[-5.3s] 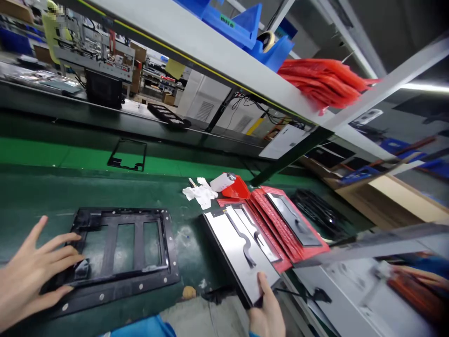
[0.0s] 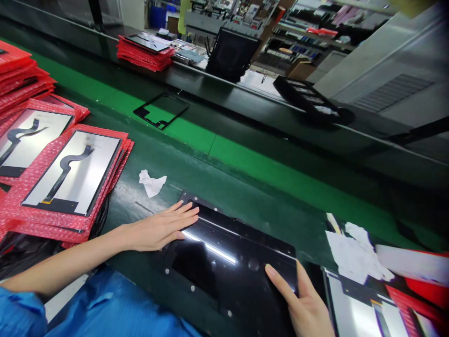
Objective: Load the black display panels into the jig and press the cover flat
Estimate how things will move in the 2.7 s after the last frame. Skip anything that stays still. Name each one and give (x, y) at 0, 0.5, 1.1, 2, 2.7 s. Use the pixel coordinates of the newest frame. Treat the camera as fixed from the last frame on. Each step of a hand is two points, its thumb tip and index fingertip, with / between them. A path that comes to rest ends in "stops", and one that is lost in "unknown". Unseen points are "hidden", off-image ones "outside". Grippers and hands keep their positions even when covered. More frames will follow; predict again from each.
black display panel with silver back: (232, 262) (231, 267) (217, 255) (214, 252) (219, 257)
left hand: (184, 236)/(203, 214) (184, 246)/(205, 221) (185, 227)/(199, 210) (165, 250)/(179, 223) (173, 276)/(178, 222)
right hand: (268, 259)/(279, 245) (268, 262)/(282, 249) (294, 268)/(277, 243) (267, 322)/(291, 275) (249, 240)/(241, 216)

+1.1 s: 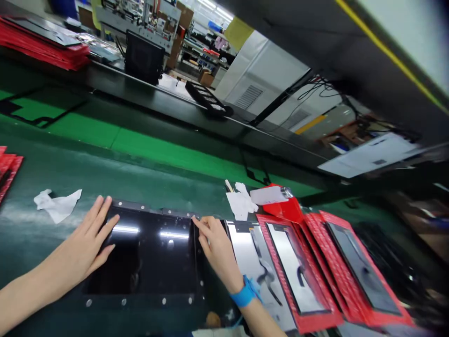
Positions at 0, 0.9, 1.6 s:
left hand: (112, 238)/(123, 214) (90, 275)/(102, 237) (101, 300)/(94, 238)
right hand: (204, 231)/(192, 217) (193, 285)/(203, 238) (169, 224)/(158, 206)

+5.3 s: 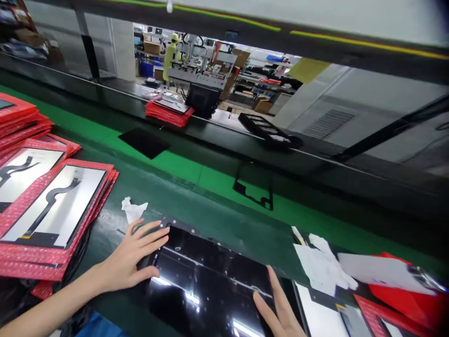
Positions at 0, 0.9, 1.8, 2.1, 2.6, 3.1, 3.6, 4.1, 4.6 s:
black display panel with silver back: (209, 288) (204, 282) (206, 288) (210, 289) (210, 293) (202, 288) (204, 286) (190, 279) (194, 286)
left hand: (158, 270)/(169, 237) (157, 266)/(168, 237) (153, 247)/(166, 230) (155, 259)/(171, 242) (156, 284)/(171, 241) (161, 268)/(170, 237) (170, 253)/(173, 224) (151, 275)/(165, 248) (155, 276)/(167, 246)

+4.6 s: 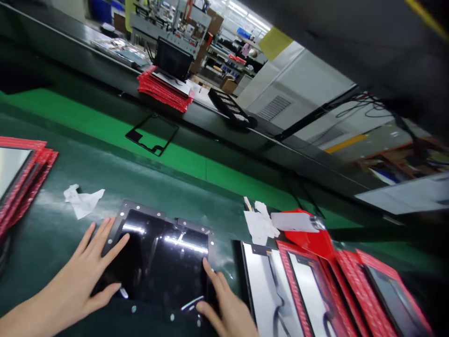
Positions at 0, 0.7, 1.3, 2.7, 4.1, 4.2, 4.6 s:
black display panel with silver back: (160, 264) (153, 267) (144, 271) (133, 274) (142, 269) (141, 269) (140, 275)
crumpled white wiping cloth: (83, 200) (83, 200) (83, 200) (83, 202) (130, 203) stops
left hand: (115, 270)/(129, 236) (117, 232)/(127, 213) (129, 219)/(137, 213) (128, 227)/(132, 219) (125, 224)/(121, 224) stops
right hand: (206, 289)/(206, 257) (173, 224)/(172, 214) (174, 224)/(173, 216) (80, 204)/(69, 194) (121, 199)/(131, 209) (122, 196)/(131, 208) (121, 206)/(129, 211)

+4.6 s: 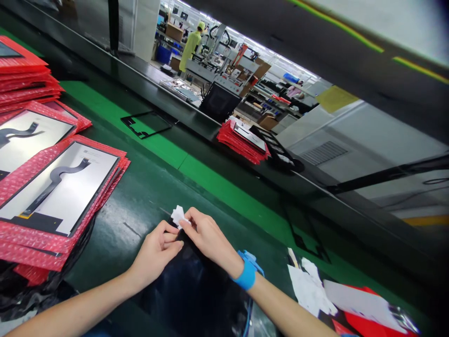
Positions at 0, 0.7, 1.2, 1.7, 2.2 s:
black display panel with silver back: (195, 292) (201, 271) (211, 155) (197, 154) (197, 154)
crumpled white wiping cloth: (178, 216) (160, 187) stops
thin black plastic frame: (148, 124) (148, 124) (138, 110) (165, 180) (215, 308)
left hand: (185, 239)/(176, 235) (182, 221)/(175, 215) (147, 119)/(141, 114) unknown
right hand: (181, 220)/(185, 227) (226, 250)/(229, 256) (226, 144)/(227, 147) (362, 263)/(345, 239) outside

